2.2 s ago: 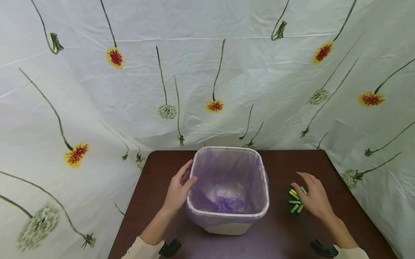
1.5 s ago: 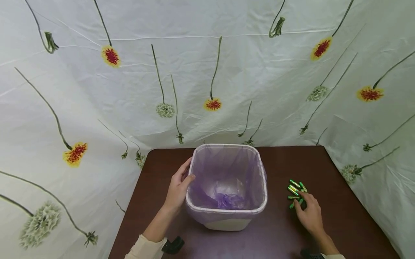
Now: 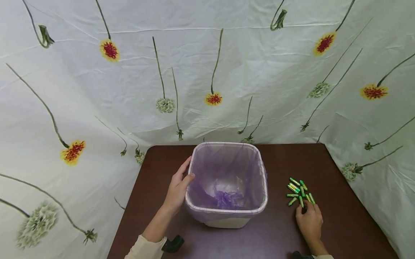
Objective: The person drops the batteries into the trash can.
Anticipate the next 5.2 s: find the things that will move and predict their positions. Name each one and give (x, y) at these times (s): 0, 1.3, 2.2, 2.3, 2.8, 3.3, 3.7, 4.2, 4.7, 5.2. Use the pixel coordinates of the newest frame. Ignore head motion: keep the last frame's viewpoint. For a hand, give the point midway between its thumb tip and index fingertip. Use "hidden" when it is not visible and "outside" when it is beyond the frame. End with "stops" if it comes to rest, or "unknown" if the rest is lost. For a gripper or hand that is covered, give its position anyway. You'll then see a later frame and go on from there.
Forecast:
green and gold battery: (301, 201) (300, 185) (276, 156) (272, 154) (248, 150) (215, 188) hidden hidden hidden hidden
right hand: (294, 204) (291, 184) (269, 157) (265, 155) (242, 151) (243, 151) (254, 155) (265, 156) (276, 160) (283, 167)

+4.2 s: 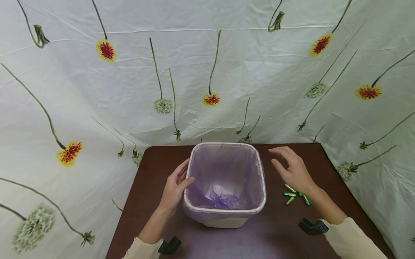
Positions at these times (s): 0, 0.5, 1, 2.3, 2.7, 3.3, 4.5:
green and gold battery: (290, 200) (290, 200) (290, 200) (290, 200) (290, 200) (289, 202) (291, 189)
right hand: (262, 156) (273, 159) (280, 166) (283, 191) (283, 196) (279, 201) (282, 188)

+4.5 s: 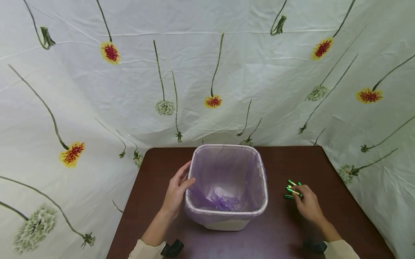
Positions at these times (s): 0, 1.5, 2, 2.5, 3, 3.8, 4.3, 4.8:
green and gold battery: (294, 191) (290, 170) (287, 167) (285, 163) (276, 158) (258, 153) (247, 153) (234, 173)
right hand: (284, 191) (279, 170) (277, 166) (274, 163) (266, 159) (248, 155) (236, 154) (231, 151)

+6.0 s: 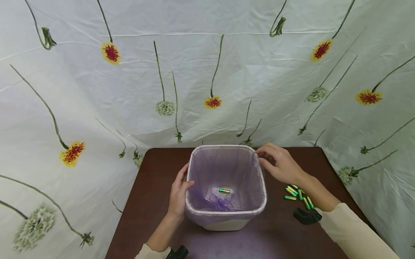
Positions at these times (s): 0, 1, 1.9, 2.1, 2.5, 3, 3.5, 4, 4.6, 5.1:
green and gold battery: (290, 198) (290, 198) (290, 198) (290, 198) (290, 198) (290, 198) (290, 198) (288, 197) (287, 194) (289, 188)
right hand: (249, 157) (264, 160) (272, 170) (273, 174) (275, 182) (276, 188) (277, 194) (276, 197) (276, 192) (277, 188)

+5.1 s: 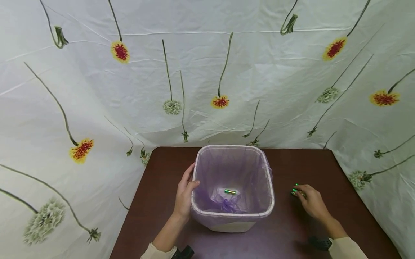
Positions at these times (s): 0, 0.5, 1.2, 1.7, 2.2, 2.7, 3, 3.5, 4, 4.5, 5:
green and gold battery: (298, 191) (295, 184) (296, 175) (295, 170) (291, 163) (284, 158) (275, 155) (255, 153) (242, 153) (218, 201) (218, 201)
right hand: (284, 190) (282, 182) (282, 173) (280, 167) (276, 162) (271, 158) (262, 154) (243, 154) (231, 153) (236, 151) (245, 155)

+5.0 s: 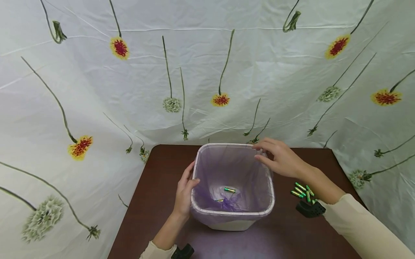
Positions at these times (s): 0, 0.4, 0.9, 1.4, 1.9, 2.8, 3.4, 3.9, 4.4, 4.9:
right hand: (245, 154) (253, 153) (263, 155) (271, 158) (280, 162) (287, 175) (289, 186) (289, 192) (287, 196) (286, 196)

